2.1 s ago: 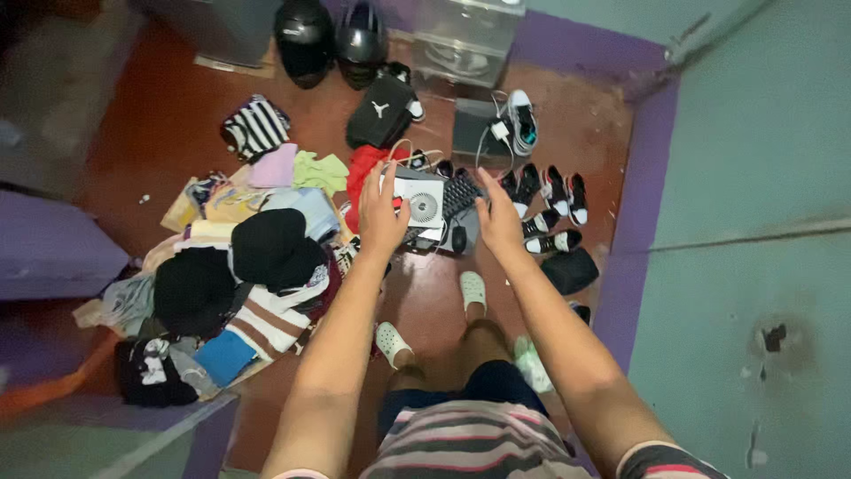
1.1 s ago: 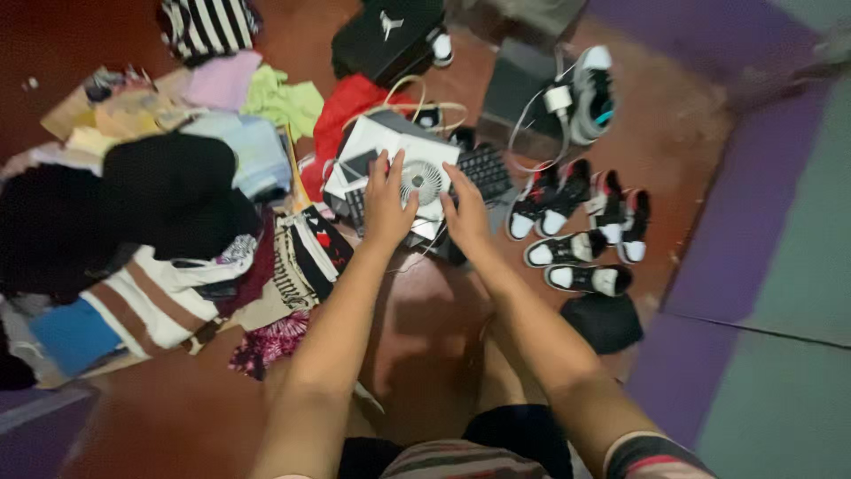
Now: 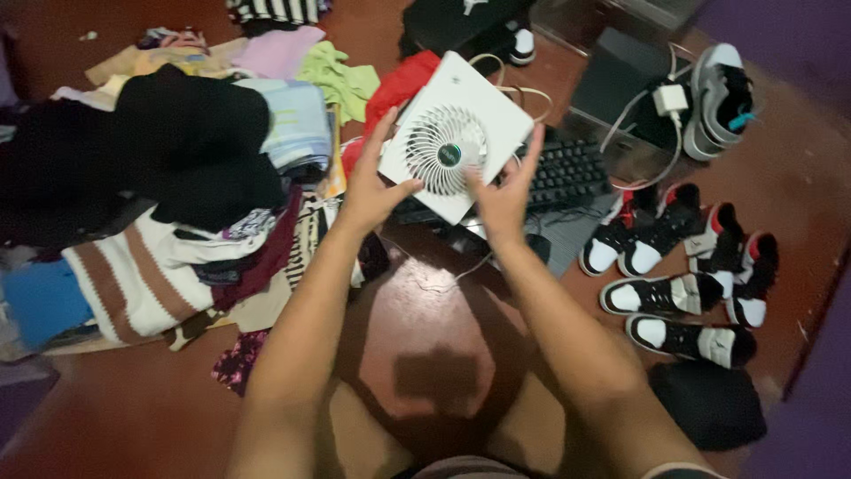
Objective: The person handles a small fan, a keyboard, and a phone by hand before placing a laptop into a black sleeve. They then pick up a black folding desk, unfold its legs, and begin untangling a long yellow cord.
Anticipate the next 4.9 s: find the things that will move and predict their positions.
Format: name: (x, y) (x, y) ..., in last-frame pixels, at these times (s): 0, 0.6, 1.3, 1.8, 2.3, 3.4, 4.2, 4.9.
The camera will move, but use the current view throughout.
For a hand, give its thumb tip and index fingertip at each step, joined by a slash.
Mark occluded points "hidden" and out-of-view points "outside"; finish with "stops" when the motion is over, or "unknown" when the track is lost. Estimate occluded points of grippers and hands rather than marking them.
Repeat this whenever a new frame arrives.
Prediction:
small white square fan: (455, 138) (414, 146) (413, 179) (374, 207) (420, 266) (601, 296) (608, 305) (608, 310)
left hand: (421, 191)/(393, 110) (369, 177)/(363, 141) (378, 187)/(369, 148) (347, 203)/(339, 175) (396, 263)/(392, 249) (609, 279)/(618, 260) (624, 286)/(639, 273) (480, 202)/(476, 167)
right hand: (466, 171)/(534, 128) (453, 178)/(476, 150) (433, 193)/(436, 161) (386, 213)/(389, 191) (434, 266)/(441, 252) (642, 305)/(640, 289) (639, 315)/(638, 289) (556, 189)/(558, 180)

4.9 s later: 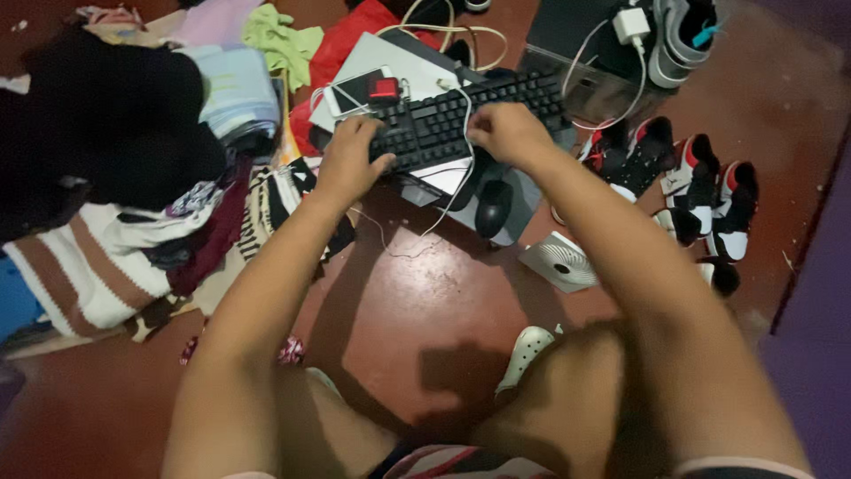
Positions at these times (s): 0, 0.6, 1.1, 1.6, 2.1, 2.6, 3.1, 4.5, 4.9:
thin white cable: (449, 208) (452, 204) (354, 171) (407, 240) (403, 265) (419, 262) stops
black keyboard: (455, 122) (455, 122) (455, 122) (455, 122) (455, 122) (455, 122) (448, 124) (399, 108) (390, 85)
left hand: (393, 162)/(383, 126) (379, 171)/(370, 135) (353, 173)/(358, 170) (361, 236)/(366, 220) (368, 230)/(374, 218) (399, 187)/(381, 109) (390, 188)/(382, 111) (325, 185)/(310, 104) (323, 173)/(297, 92)
right hand: (468, 140)/(471, 132) (462, 114)/(466, 102) (335, 113)/(338, 107) (358, 219)/(364, 224) (394, 241)/(395, 225) (469, 117)/(477, 90) (507, 126)/(537, 79) (492, 69)/(528, 22) (469, 158)/(475, 116)

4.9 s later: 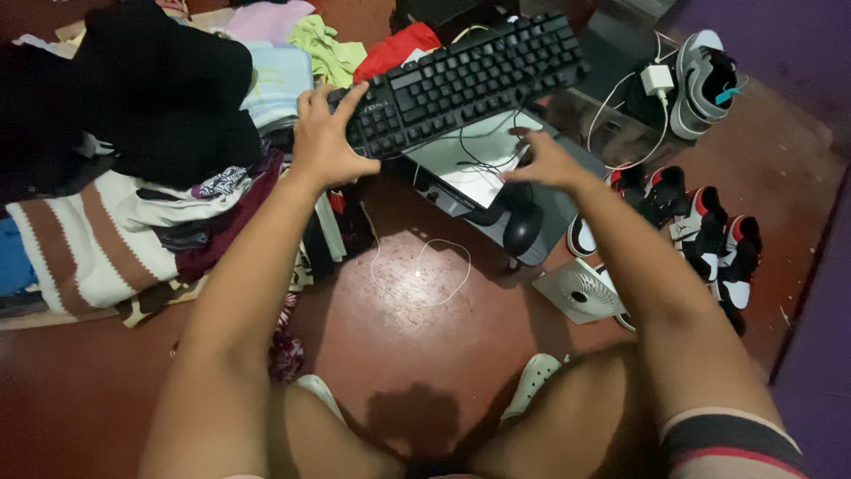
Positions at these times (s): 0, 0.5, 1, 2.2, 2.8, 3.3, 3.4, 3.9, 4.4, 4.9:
black keyboard: (459, 90) (445, 107) (434, 68) (232, 155) (258, 179) (243, 185) stops
red earbud case with clip: (426, 97) (426, 97) (426, 97) (426, 97) (426, 97) (426, 97) (426, 97) (429, 88) (434, 89) (393, 78)
left hand: (373, 167)/(366, 87) (366, 176)/(362, 96) (358, 164)/(334, 82) (193, 241)/(152, 174) (241, 238)/(202, 166) (287, 199)/(256, 139) (308, 186)/(284, 132) (406, 121)/(406, 97) (429, 117)/(424, 76) (390, 104)/(388, 54)
right hand: (506, 173)/(511, 136) (480, 171)/(478, 159) (527, 101)/(516, 99) (298, 143)/(300, 141) (329, 178)/(339, 194) (335, 192)/(341, 170) (333, 189)/(333, 159) (433, 101)/(431, 90) (439, 107)/(433, 75) (409, 104)/(403, 53)

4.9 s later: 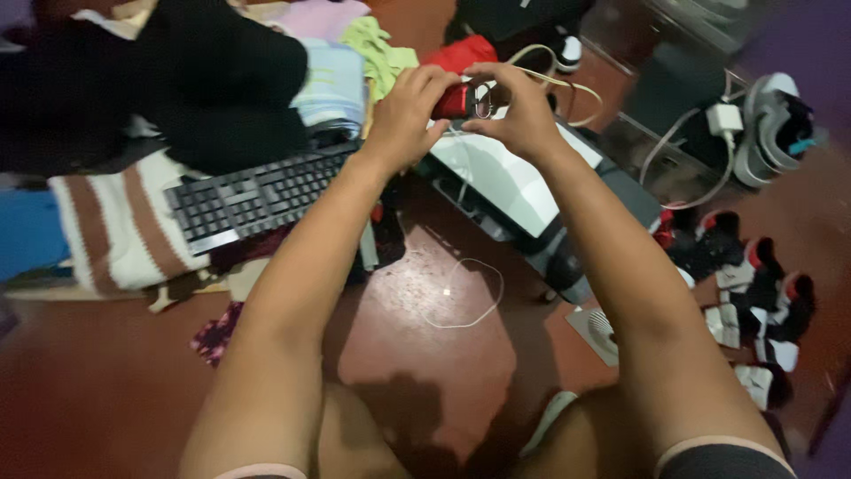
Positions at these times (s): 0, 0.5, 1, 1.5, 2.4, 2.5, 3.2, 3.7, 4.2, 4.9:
red earbud case with clip: (456, 101) (369, 80) (371, 73) (376, 75) (252, 156) (243, 157) (238, 159) stops
left hand: (447, 125)/(454, 75) (371, 112)/(365, 52) (373, 109)/(364, 42) (378, 107)/(372, 40) (258, 170)/(249, 139) (252, 173)/(243, 142) (301, 155)/(288, 119) (438, 141)/(439, 101) (447, 159)/(452, 116) (437, 141)/(435, 113)
right hand: (466, 128)/(468, 74) (414, 107)/(417, 78) (427, 105)/(414, 58) (438, 94)/(426, 49) (283, 171)/(273, 135) (283, 171)/(268, 141) (311, 168)/(296, 125) (465, 122)/(461, 87) (470, 157)/(478, 114) (476, 108)/(477, 49)

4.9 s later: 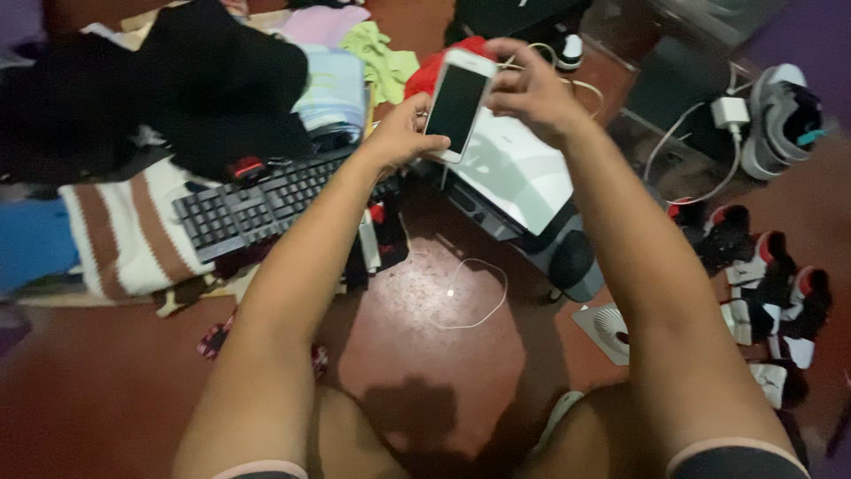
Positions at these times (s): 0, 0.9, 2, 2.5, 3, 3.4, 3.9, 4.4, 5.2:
white smartphone: (457, 105) (414, 266) (406, 284) (410, 275) stops
white charger with cable: (423, 117) (423, 117) (423, 117) (423, 117) (423, 117) (423, 117) (414, 119) (415, 122) (365, 98)
silver Acer laptop: (512, 157) (512, 157) (512, 157) (512, 157) (495, 146) (494, 146) (492, 143) (502, 144) (502, 144)
left hand: (448, 142)/(445, 114) (393, 279)/(397, 246) (414, 261)/(408, 260) (461, 180)/(459, 148) (433, 154)/(412, 126) (413, 156)/(396, 134) (410, 161)/(402, 155) (395, 101)/(396, 99) unknown
right hand: (487, 108)/(487, 49) (413, 257)/(406, 248) (424, 278)/(415, 256) (559, 126)/(555, 120) (554, 149)/(570, 129) (544, 142)/(569, 132) (543, 135)/(567, 130) (444, 155)/(448, 136) (402, 109)/(398, 84)

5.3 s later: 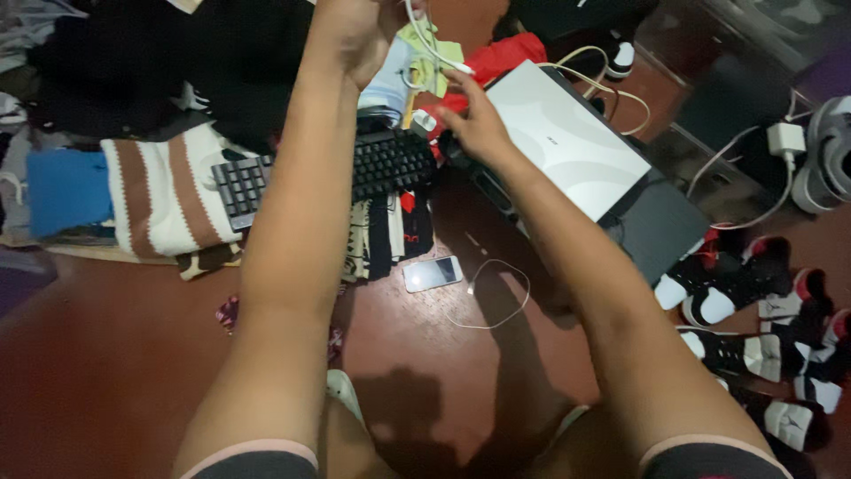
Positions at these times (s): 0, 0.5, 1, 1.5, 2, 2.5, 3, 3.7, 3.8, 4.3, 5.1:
white charger with cable: (423, 73) (406, 101) (417, 200) (438, 278) (428, 295) stops
silver Acer laptop: (553, 146) (553, 146) (553, 146) (553, 146) (553, 146) (553, 140) (557, 140) (522, 151) (505, 161) (441, 263) (476, 309)
left hand: outside (364, 38)/(369, 41) (439, 212)/(441, 211) (438, 288)/(440, 290) (444, 241)/(448, 236) (468, 127)/(455, 112) (472, 125)/(456, 116) (427, 140)/(424, 122) (413, 147)/(405, 131) (374, 254)/(371, 232) (421, 300)/(417, 277)
right hand: (438, 109)/(444, 72) (417, 77)/(410, 91) (433, 186)/(433, 191) (455, 280)/(458, 279) (454, 276)/(469, 283) (603, 168)/(643, 158) (611, 164)/(642, 155) (595, 149)/(619, 128) (577, 157)/(596, 137) (514, 260)/(533, 231) (526, 305)/(542, 290)

